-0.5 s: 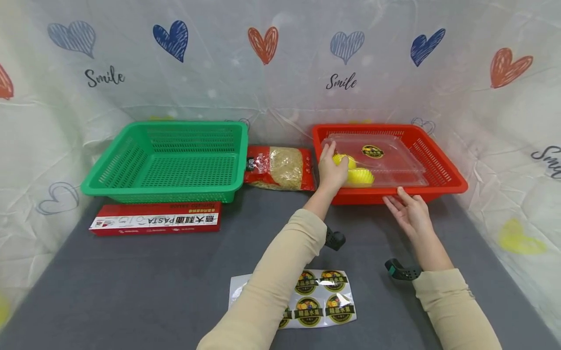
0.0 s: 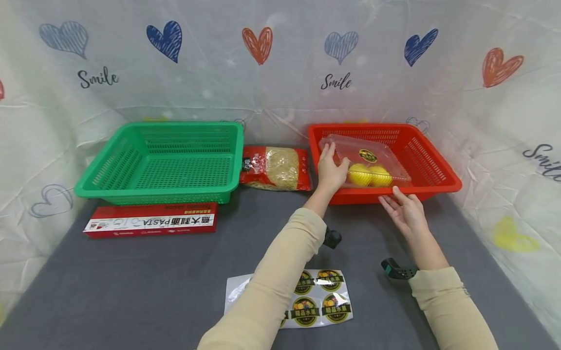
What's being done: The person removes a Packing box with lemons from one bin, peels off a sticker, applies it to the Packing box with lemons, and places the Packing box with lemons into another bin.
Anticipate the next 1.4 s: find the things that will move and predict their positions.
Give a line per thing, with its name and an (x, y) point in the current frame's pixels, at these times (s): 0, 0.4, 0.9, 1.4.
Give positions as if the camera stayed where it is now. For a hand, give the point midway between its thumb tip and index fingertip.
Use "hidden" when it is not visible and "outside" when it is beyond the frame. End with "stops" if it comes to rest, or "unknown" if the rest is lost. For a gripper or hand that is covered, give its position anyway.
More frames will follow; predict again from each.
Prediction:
left hand: (338, 148) (340, 148) (343, 159) (342, 178)

